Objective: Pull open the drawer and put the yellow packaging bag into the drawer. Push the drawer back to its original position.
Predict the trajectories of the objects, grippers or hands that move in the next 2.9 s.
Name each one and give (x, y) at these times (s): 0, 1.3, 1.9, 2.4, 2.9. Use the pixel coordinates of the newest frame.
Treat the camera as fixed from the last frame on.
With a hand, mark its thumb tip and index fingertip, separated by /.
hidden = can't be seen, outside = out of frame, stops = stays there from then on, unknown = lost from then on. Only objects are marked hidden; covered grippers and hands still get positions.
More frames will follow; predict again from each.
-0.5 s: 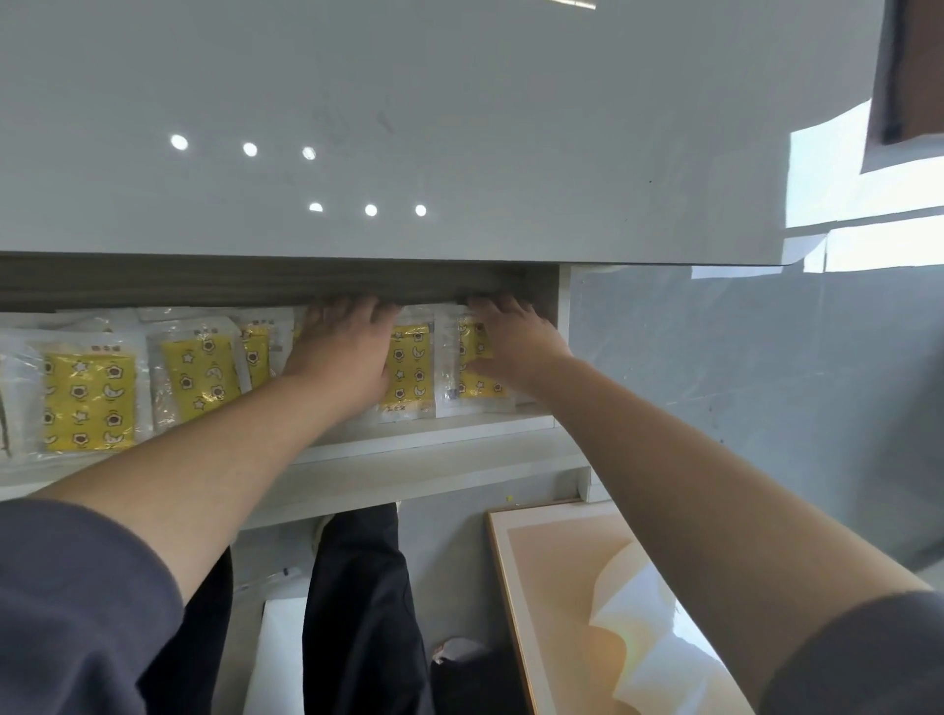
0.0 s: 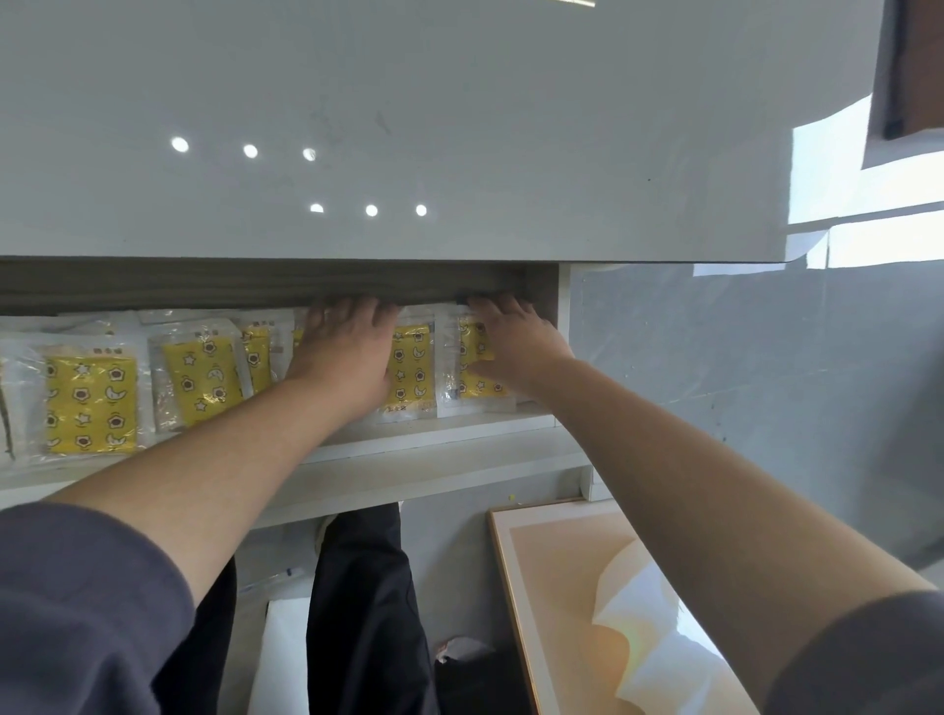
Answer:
white drawer: (273, 408) (273, 408) (273, 408) (210, 334) hidden
left hand: (382, 364)/(394, 298) (306, 412)/(343, 326) (235, 502)/(300, 437) (162, 348)/(291, 283) (131, 194)/(190, 66)
right hand: (472, 364)/(471, 294) (463, 291)/(441, 233) (407, 482)/(397, 496) (397, 374)/(396, 370) (347, 292)/(369, 228)

